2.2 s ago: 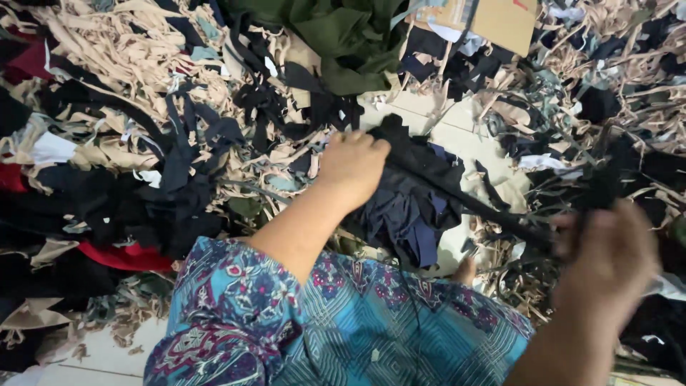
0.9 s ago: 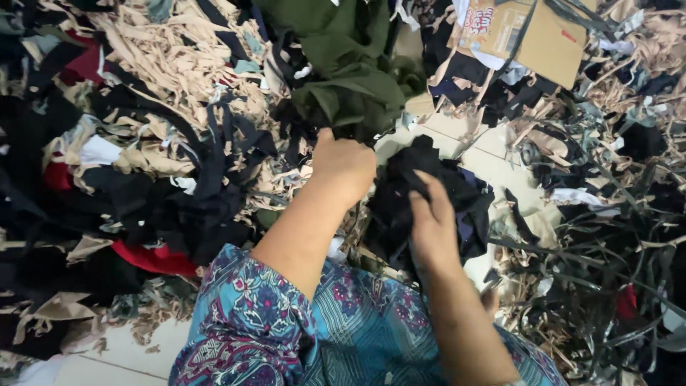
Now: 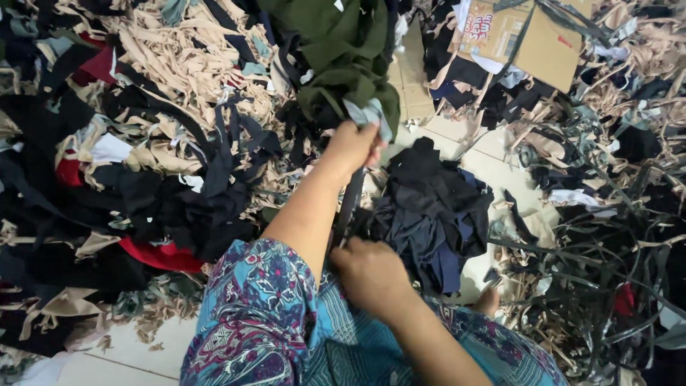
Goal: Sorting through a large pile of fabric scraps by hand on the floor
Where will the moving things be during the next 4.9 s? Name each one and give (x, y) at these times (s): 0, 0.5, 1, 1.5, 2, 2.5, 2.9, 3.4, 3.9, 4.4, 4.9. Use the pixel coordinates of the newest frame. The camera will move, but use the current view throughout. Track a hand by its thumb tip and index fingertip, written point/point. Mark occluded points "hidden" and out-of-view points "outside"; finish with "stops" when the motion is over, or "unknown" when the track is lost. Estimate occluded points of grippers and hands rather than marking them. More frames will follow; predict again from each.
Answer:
dark fabric bunch with pale blue scrap: (362, 134) (374, 133) (410, 0) (416, 62) stops
olive green fabric strip: (343, 86) (343, 86) (335, 29) (340, 64) (398, 153) (386, 240) (381, 178) (424, 215) stops
tapered black fabric piece: hidden hidden hidden (366, 109) (453, 194) (465, 253) (506, 270) (514, 265) (474, 241) (433, 216) (450, 205)
left hand: (379, 124)/(382, 141) (381, 135)/(375, 135) (324, 90)/(328, 75) (355, 104)/(347, 94) (387, 112)/(420, 149) (349, 159)/(354, 150) (365, 176)/(306, 139) (472, 247)/(456, 223) (473, 231)/(488, 220) (456, 188)/(466, 167) (404, 155)/(412, 131)
right hand: (344, 266)/(338, 261) (379, 169)/(413, 129) (425, 11)/outside (359, 118)/(364, 114) (448, 194)/(444, 172) (493, 249)/(494, 234) (584, 262)/(608, 247) (654, 266)/(679, 259) (503, 244)/(503, 224) (423, 256)/(434, 242) (495, 253)/(493, 257)

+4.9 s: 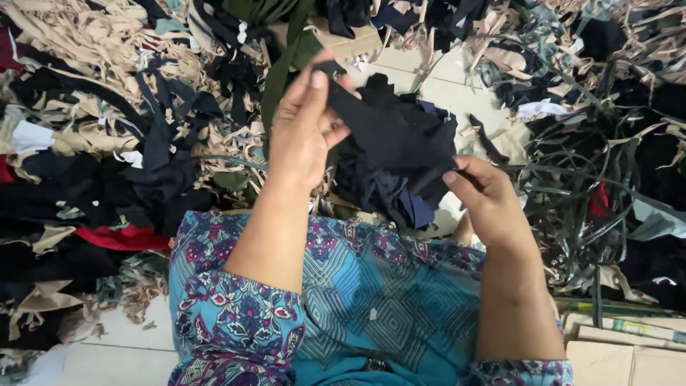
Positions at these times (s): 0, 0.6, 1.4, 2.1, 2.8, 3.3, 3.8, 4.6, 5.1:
olive green fabric strip: (279, 96) (279, 96) (279, 96) (279, 96) (279, 96) (279, 96) (279, 96) (282, 116) (276, 14)
tapered black fabric piece: (391, 131) (410, 143) (405, 129) (417, 134) (432, 130) (381, 135) (396, 138) stops
left hand: (318, 79)/(330, 55) (389, 112)/(411, 89) (378, 91)/(378, 83) (396, 94)/(397, 80) (389, 113)/(392, 105) (358, 157)/(350, 143) (418, 165)/(408, 127) (286, 103)/(282, 111) (234, 87)/(245, 76)
right hand: (448, 174)/(446, 178) (410, 172)/(420, 125) (440, 148)/(440, 135) (441, 122)/(437, 118) (480, 102)/(472, 98) (413, 86)/(410, 69) (395, 162)/(404, 133) (333, 161)/(323, 150) outside

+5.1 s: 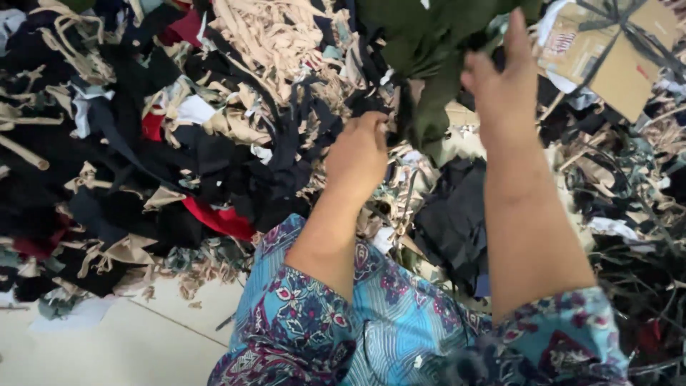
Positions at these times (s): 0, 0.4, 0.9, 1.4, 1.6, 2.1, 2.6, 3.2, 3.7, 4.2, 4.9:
olive green fabric strip: (439, 80) (444, 108) stops
bunch of black and beige scraps: (284, 177) (284, 177) (249, 188) (375, 127) (406, 140) (683, 175) (668, 253) (494, 228) (491, 221) (505, 218) (523, 217)
long thin black strap: hidden hidden (336, 191) (343, 172) (345, 164) (352, 146) (260, 103) (271, 119) stops
wide black fabric strip: hidden hidden hidden hidden hidden hidden hidden hidden hidden (514, 239) (553, 255)
left hand: (379, 127)/(385, 119) (371, 168)/(366, 170) (225, 193)/(226, 176) (198, 221)/(212, 120) (404, 246)/(379, 161) (320, 153)/(329, 157) (276, 114)/(287, 126) (477, 215)/(488, 206) (473, 197)/(476, 186) (522, 249)/(511, 241) (507, 246)/(501, 237)
right hand: (481, 53)/(518, 17) (375, 191)/(374, 174) (263, 184)/(236, 165) (349, 133)/(369, 68) (396, 129)/(416, 82) outside outside (536, 238)/(532, 231) (525, 237)/(525, 228) (522, 232)/(520, 232) (609, 257)/(608, 255)

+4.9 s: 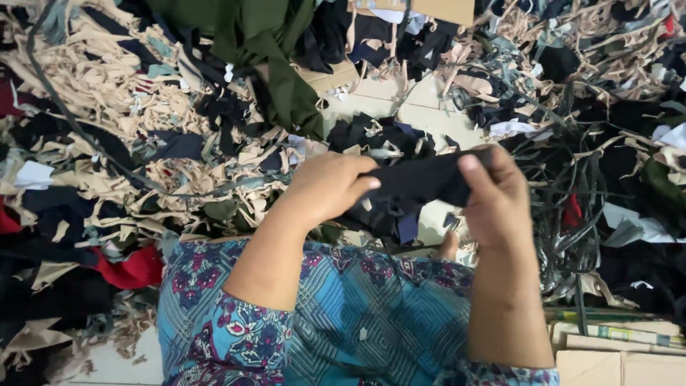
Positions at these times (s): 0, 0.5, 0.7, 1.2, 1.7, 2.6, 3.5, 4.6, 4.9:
bunch of black and beige scraps: (381, 145) (381, 145) (381, 145) (381, 145) (398, 166) (381, 158) stops
wide black fabric strip: (423, 180) (435, 202) (405, 216) (374, 216) (395, 215) stops
left hand: (374, 188)/(373, 183) (374, 187)/(358, 183) (352, 198)/(355, 183) (317, 183)/(317, 165) (373, 178)/(376, 160) (387, 181)/(400, 148) (384, 198)/(388, 165) (398, 185)/(388, 153) (426, 168)/(430, 136)
right hand: (462, 161)/(464, 160) (511, 188)/(515, 187) (456, 198)/(456, 197) (430, 196)/(434, 201) (433, 171)/(439, 163) (419, 178)/(419, 149) (463, 166)/(468, 149) (383, 179)/(392, 150) (430, 163)/(445, 141)

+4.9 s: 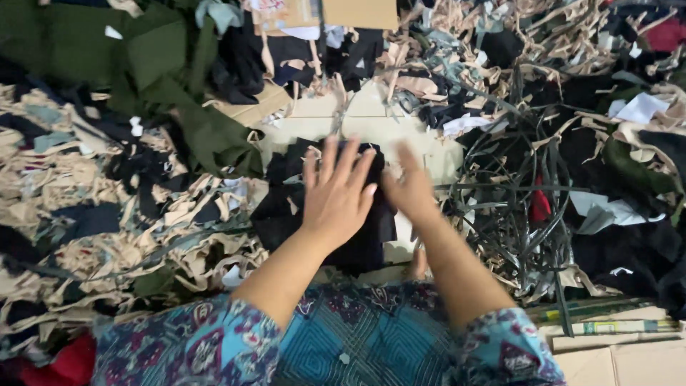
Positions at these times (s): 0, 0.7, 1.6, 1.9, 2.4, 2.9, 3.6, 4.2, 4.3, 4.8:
square beige fabric scrap: hidden (426, 114) (337, 186) (337, 186) (337, 186) (337, 186) (337, 186) hidden hidden hidden
tangle of beige and grey shreds: hidden (433, 175) (458, 192) (447, 189) (573, 205) (630, 195) (629, 162) (377, 186) (339, 196) (330, 192)
left hand: (373, 187)/(371, 152) (418, 110)/(418, 107) (445, 208)/(441, 182) (433, 216)/(426, 180) (450, 239)/(450, 199) (468, 241)/(473, 243) (473, 262)/(460, 225) (307, 178)/(315, 163) (297, 200)/(301, 182) (311, 195)/(313, 184)
right hand: (385, 173)/(397, 146) (419, 118)/(434, 93) (505, 223)/(496, 205) (446, 218)/(450, 188) (594, 223)/(623, 203) (662, 217)/outside outside (427, 191)/(389, 194) (355, 182)/(345, 180) (349, 205)/(337, 184)

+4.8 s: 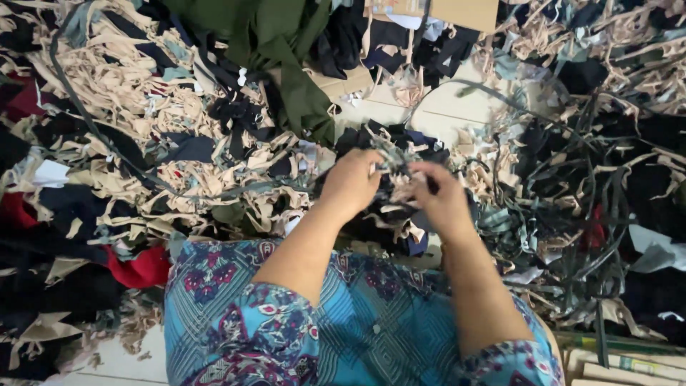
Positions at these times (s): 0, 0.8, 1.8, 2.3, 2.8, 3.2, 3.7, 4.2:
tangle of beige and grey shreds: (394, 177) (394, 172) (385, 158) stops
clump of dark and teal scraps: (498, 223) (498, 223) (498, 223) (575, 237) (598, 224) (389, 201) (405, 208) (380, 197)
left hand: (380, 175)/(382, 165) (362, 164)/(378, 136) (462, 220)/(480, 200) (560, 233)/(565, 219) (525, 252)/(533, 207) (351, 186)/(361, 167) (385, 220)/(385, 203) (412, 231)/(406, 194)
right hand: (413, 191)/(406, 170) (437, 164)/(433, 141) (486, 241)/(505, 202) (538, 249)/(592, 197) (595, 215)/(616, 182) (418, 204)/(429, 189) (422, 212)/(419, 201) (432, 210)/(419, 203)

